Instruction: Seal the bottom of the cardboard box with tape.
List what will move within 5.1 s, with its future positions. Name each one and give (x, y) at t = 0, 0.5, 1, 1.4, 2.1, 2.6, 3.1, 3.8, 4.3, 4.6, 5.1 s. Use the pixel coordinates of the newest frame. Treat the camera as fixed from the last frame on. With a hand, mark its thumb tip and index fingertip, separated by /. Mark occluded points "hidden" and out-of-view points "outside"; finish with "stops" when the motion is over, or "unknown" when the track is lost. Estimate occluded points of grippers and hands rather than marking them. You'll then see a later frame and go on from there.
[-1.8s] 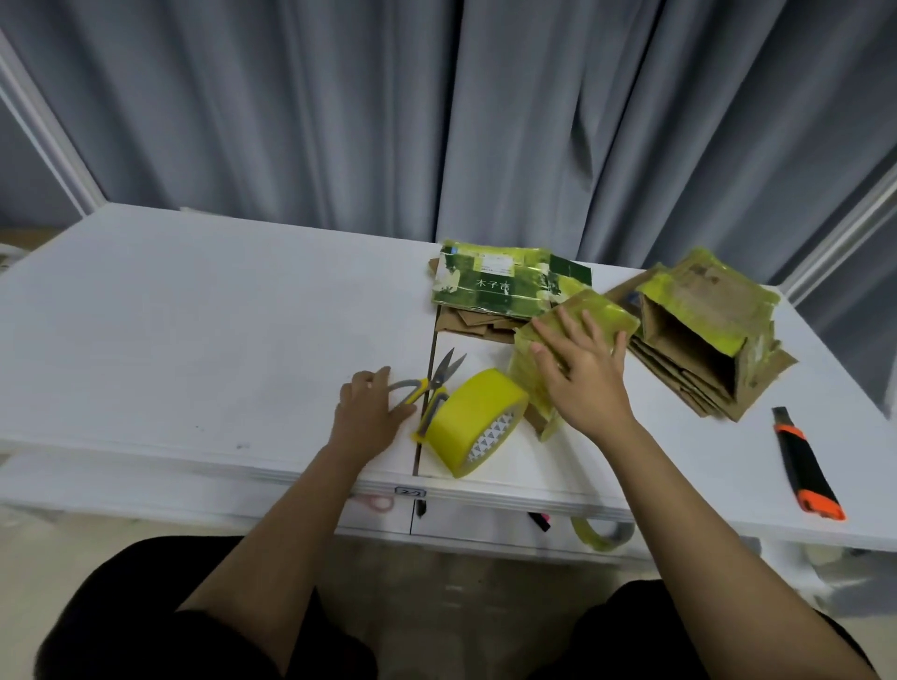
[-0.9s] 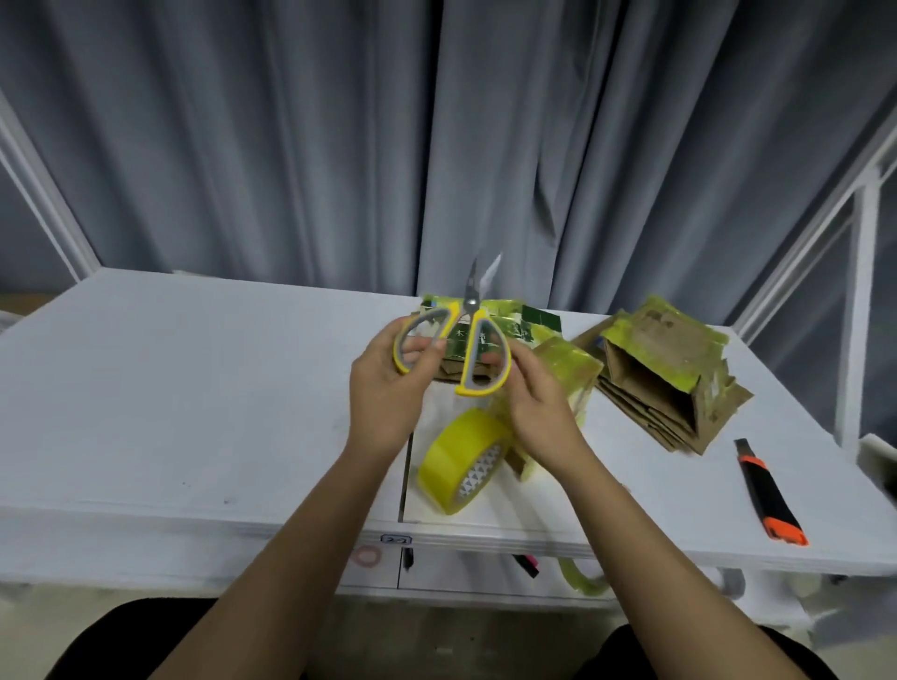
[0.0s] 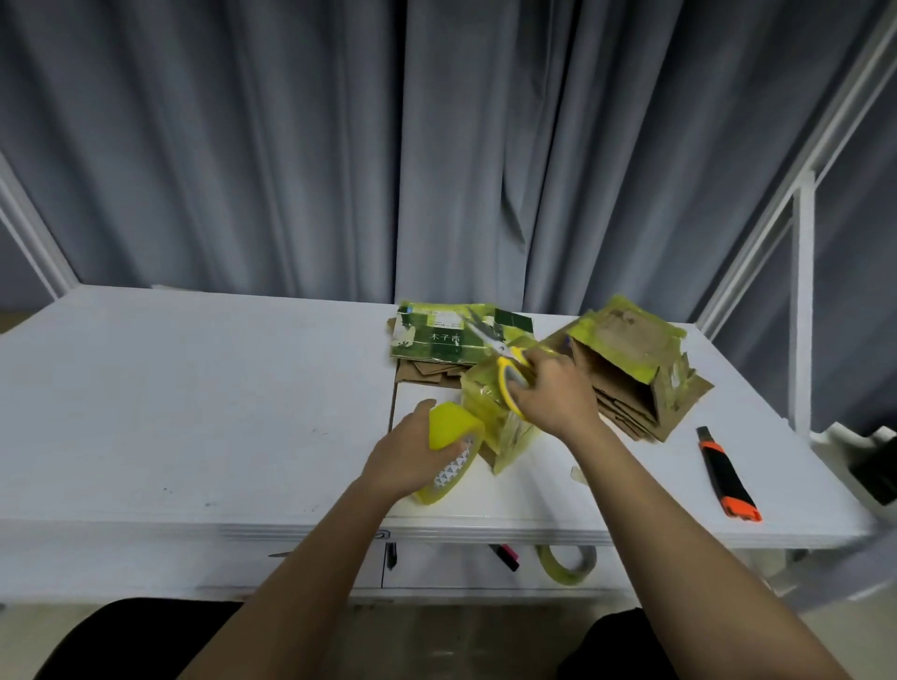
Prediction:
yellow-handled scissors: (509, 359) (512, 365) (510, 365) (540, 374) (520, 470) (506, 447) (555, 476) (556, 447) stops
yellow packing tape roll: (448, 451) (425, 474) (419, 474) (420, 472) (419, 479) (420, 477) (421, 476) (427, 477) (429, 478) (422, 477) (420, 479)
small yellow-taped cardboard box: (502, 407) (502, 407) (494, 391) (494, 382) (501, 397) (502, 388) (507, 390) (512, 391) (502, 382) (499, 382) (500, 390)
left hand: (470, 440)/(434, 397) (475, 437)/(445, 417) (465, 427)/(472, 362) (471, 431)/(481, 374) (473, 444)/(478, 376) (470, 440)/(475, 374) (476, 441)/(477, 368) (480, 441)/(480, 366) (480, 444)/(471, 366) (471, 439)/(449, 363) (469, 436)/(450, 371)
right hand: (508, 370)/(521, 366) (508, 375)/(523, 362) (507, 373)/(522, 361) (532, 376)/(548, 395) (494, 463)/(540, 483) (470, 445)/(502, 464) (529, 486)/(580, 498) (565, 447)/(580, 461) (470, 375)/(479, 383) (468, 390)/(483, 389) (470, 416)/(468, 376)

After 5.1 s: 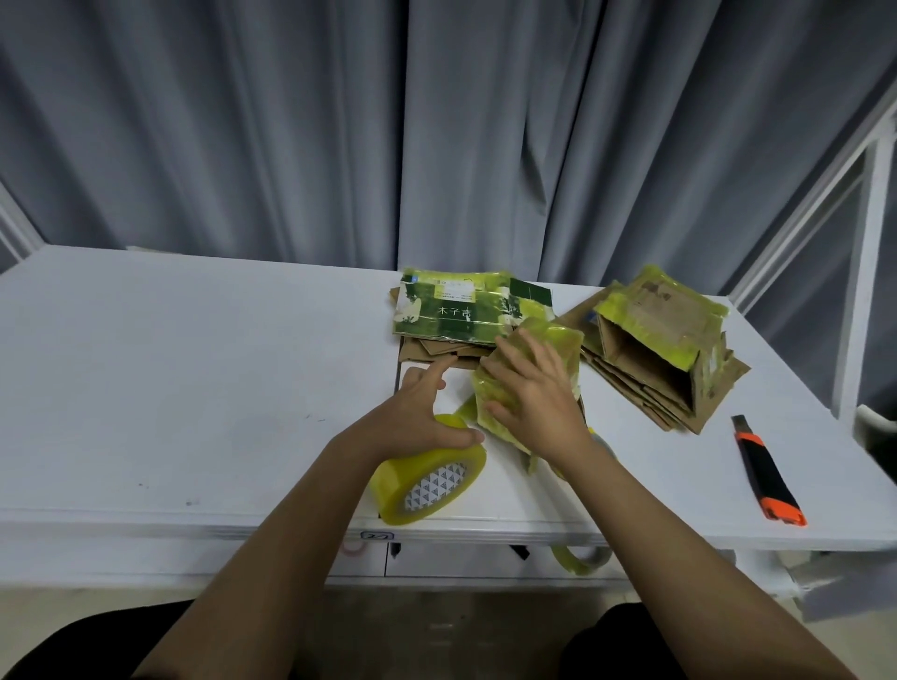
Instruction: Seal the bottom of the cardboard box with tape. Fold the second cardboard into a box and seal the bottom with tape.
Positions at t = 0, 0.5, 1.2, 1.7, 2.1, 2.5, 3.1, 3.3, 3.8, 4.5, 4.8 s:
yellow packing tape roll: (428, 477) (423, 452) (375, 435) stops
small yellow-taped cardboard box: (527, 386) (544, 368) (518, 388) (499, 402) (435, 368) (313, 311) (227, 311) (230, 317) (213, 289) stops
left hand: (486, 434)/(463, 355) (471, 430)/(420, 445) (485, 420)/(437, 351) (510, 336)/(501, 286) (440, 300)/(437, 263) (207, 251)/(269, 272) (116, 276)/(173, 303) (150, 292)/(181, 302) (102, 255)/(147, 270) (357, 358)/(327, 324) (426, 374)/(402, 338)
right hand: (485, 406)/(483, 360) (531, 349)/(536, 310) (540, 356)/(547, 311) (520, 322)/(499, 304) (479, 335)/(447, 238) (339, 285)/(345, 255) (256, 283)/(249, 283) (269, 284)/(251, 294) (272, 246)/(263, 256) (477, 377)/(468, 354) (514, 370)/(510, 351)

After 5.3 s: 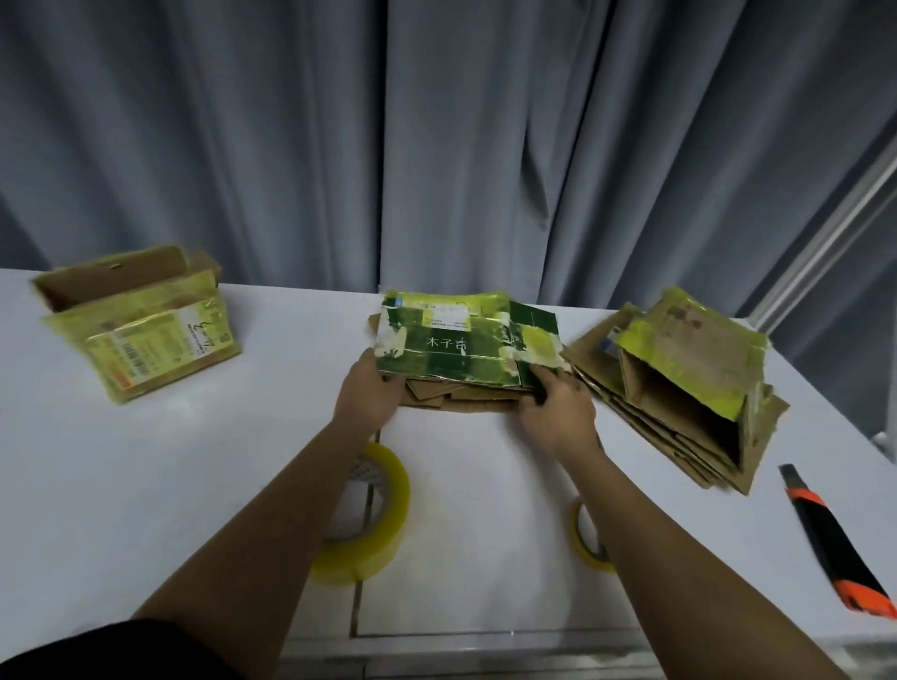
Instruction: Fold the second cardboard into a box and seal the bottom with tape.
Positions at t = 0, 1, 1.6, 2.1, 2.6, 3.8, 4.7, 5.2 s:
dark green printed cardboard box: (465, 341) (487, 297) (566, 332) (588, 455) (489, 494) (496, 494) (511, 517) (505, 502)
left hand: (403, 363)/(391, 360) (427, 336)/(383, 284) (408, 317)/(409, 303) (439, 421)/(466, 400) (336, 442)/(381, 438) (375, 420)/(404, 409) (415, 471)/(434, 459) (418, 458)/(399, 396)
right hand: (528, 396)/(531, 360) (605, 298)/(592, 275) (774, 270)/(737, 251) (776, 366)/(730, 356) (635, 363)/(604, 375) (594, 469)/(577, 450) (610, 503)/(608, 487) (581, 463)/(647, 383)

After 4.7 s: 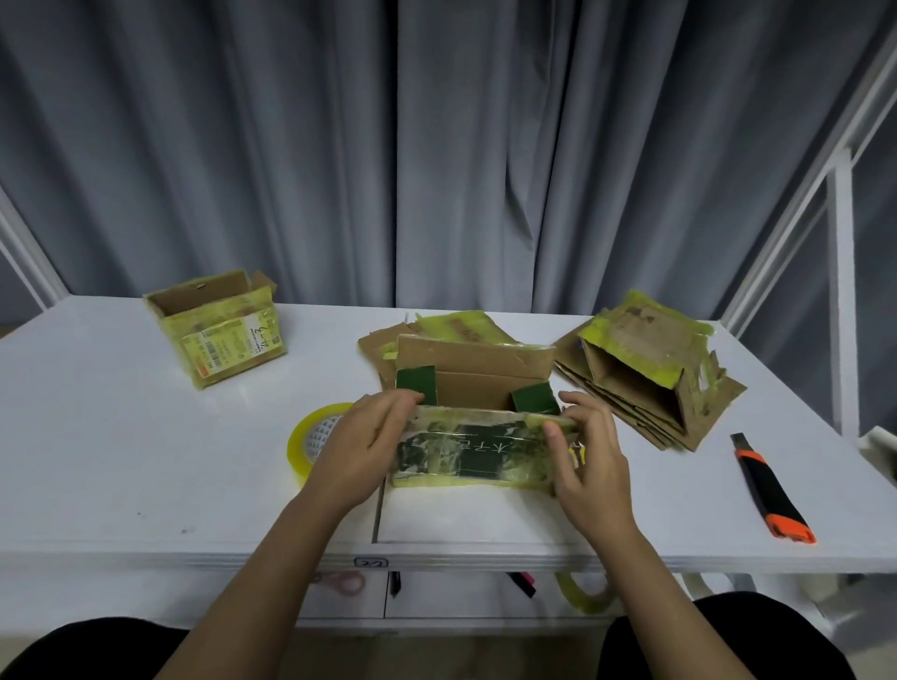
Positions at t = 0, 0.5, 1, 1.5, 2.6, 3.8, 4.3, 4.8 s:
yellow packing tape roll: (327, 446) (327, 446) (327, 446) (327, 446) (327, 446) (332, 366) (394, 323) (401, 316)
dark green printed cardboard box: (474, 421) (474, 419) (480, 426) (476, 426) (467, 418) (459, 430) (455, 438) (455, 438)
left hand: (413, 395)/(428, 397) (418, 402)/(404, 358) (423, 389)/(432, 364) (417, 373)/(405, 355) (412, 368)/(407, 354) (369, 388)/(352, 373) (433, 365)/(418, 325) (445, 346)/(422, 327)
right hand: (549, 424)/(550, 416) (536, 406)/(578, 345) (537, 406)/(538, 418) (546, 384)/(537, 364) (482, 375)/(479, 343) (481, 382)/(477, 358) (446, 303)/(436, 275) (459, 342)/(448, 321)

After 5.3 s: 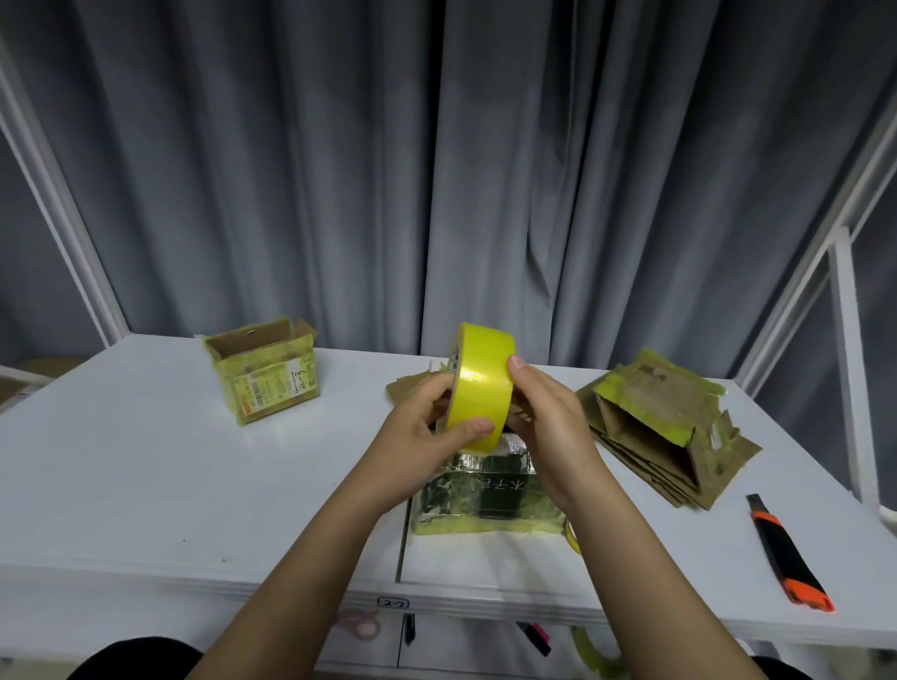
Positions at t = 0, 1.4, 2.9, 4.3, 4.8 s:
yellow packing tape roll: (479, 387) (479, 357) (466, 369) stops
left hand: (495, 420)/(489, 380) (479, 362)/(473, 330) (456, 355)/(469, 356) (462, 350)/(468, 345) (466, 350)/(470, 345)
right hand: (509, 362)/(482, 371) (501, 374)/(493, 361) (499, 379)/(480, 367) (503, 394)/(477, 372) (513, 384)/(483, 370)

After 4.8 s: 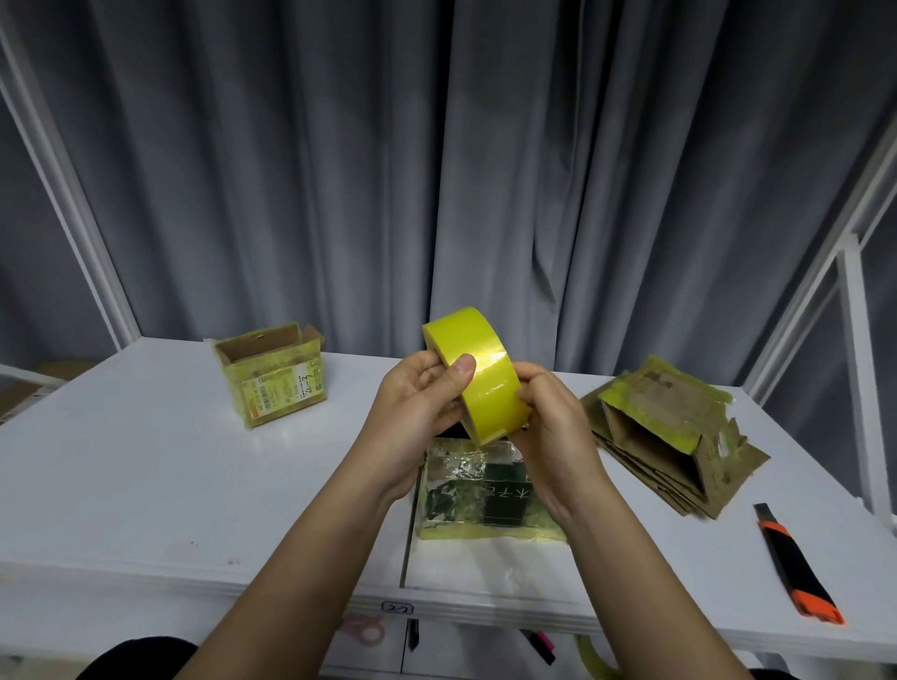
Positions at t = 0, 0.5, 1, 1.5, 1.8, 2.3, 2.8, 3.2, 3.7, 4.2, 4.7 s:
yellow packing tape roll: (476, 376) (477, 377) (483, 383) (517, 371) (525, 374) (538, 391) (541, 388) (538, 381) (555, 373) (590, 374) (568, 385)
left hand: (471, 357)/(475, 352) (469, 360)/(475, 353) (451, 341)/(479, 358) (490, 375)/(489, 345) (494, 372)/(499, 354) (498, 363)/(492, 363) (520, 370)/(511, 366) (501, 354)/(511, 351) (532, 306)/(538, 292) (476, 283)/(483, 272) (425, 357)/(432, 349)
right hand: (518, 391)/(487, 377) (514, 395)/(487, 376) (487, 421)/(478, 391) (494, 403)/(500, 391) (503, 403)/(509, 389) (506, 410)/(513, 395) (530, 397)/(529, 391) (524, 380)/(540, 378) (575, 337)/(562, 355) (555, 337)/(579, 347) (516, 358)/(509, 348)

